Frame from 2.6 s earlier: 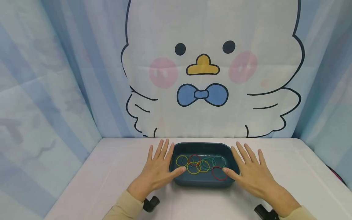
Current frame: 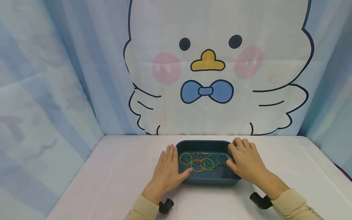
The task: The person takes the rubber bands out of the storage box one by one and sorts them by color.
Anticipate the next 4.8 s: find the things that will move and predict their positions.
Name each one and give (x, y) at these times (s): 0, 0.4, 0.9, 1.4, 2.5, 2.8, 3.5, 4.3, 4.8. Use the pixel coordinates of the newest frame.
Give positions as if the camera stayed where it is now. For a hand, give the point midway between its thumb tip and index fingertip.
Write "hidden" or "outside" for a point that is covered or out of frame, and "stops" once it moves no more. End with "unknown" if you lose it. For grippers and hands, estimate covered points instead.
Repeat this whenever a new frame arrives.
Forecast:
red rubber band: (224, 171) (224, 171) (224, 171) (224, 171) (223, 171) (223, 171) (223, 170) (224, 161) (229, 155)
right hand: (231, 156) (230, 158) (224, 160) (222, 163) (222, 164) (222, 162) (223, 160) (227, 155) (235, 150)

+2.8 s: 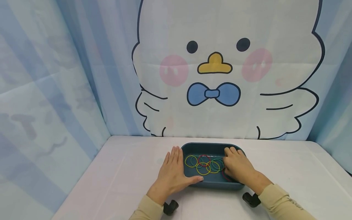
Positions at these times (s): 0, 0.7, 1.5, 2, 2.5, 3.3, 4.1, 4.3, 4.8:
red rubber band: (229, 175) (230, 173) (231, 164) (236, 159) (246, 155) (258, 162) (256, 166) stops
right hand: (228, 166) (229, 164) (234, 158) (242, 154) (252, 151) (262, 157) (263, 162) (262, 160) (256, 157)

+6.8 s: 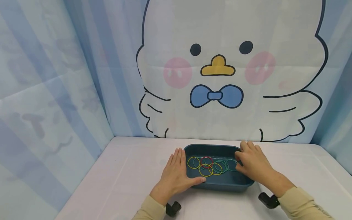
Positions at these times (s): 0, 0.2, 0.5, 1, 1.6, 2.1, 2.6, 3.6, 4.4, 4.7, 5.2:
green rubber band: (233, 166) (233, 166) (233, 166) (233, 166) (231, 165) (231, 165) (230, 164) (236, 161) (248, 155) (257, 153) (270, 155)
right hand: (238, 163) (237, 165) (236, 168) (233, 169) (234, 169) (233, 168) (235, 166) (241, 161) (253, 155) (260, 154) (273, 160)

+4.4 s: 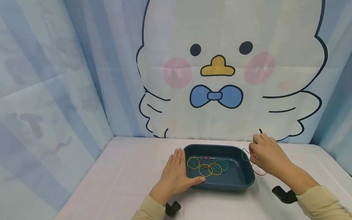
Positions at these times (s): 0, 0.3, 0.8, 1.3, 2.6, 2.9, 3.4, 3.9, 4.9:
green rubber band: (247, 155) (256, 153) (269, 155) (279, 168) (283, 175) stops
right hand: (253, 155) (260, 154) (272, 160) (281, 168) (281, 173) (278, 169) (266, 163) (255, 159) (235, 162)

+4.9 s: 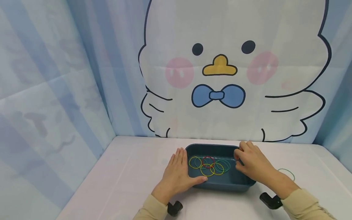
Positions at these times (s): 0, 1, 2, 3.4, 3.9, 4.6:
green rubber band: (222, 167) (222, 167) (222, 167) (223, 165) (225, 163) (229, 159)
right hand: (238, 162) (233, 166) (229, 169) (232, 166) (232, 163) (236, 159)

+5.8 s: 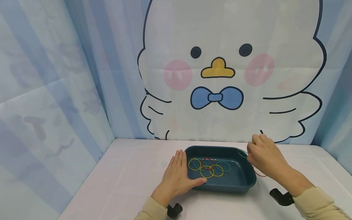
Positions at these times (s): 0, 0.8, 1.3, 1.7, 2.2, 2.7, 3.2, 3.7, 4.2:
green rubber band: (244, 154) (265, 158) (280, 167) (286, 170) (286, 175) (286, 179) (286, 179) hidden hidden
right hand: (251, 154) (269, 159) (283, 167) (290, 171) (288, 178) (284, 175) (277, 169) (269, 165) (256, 161)

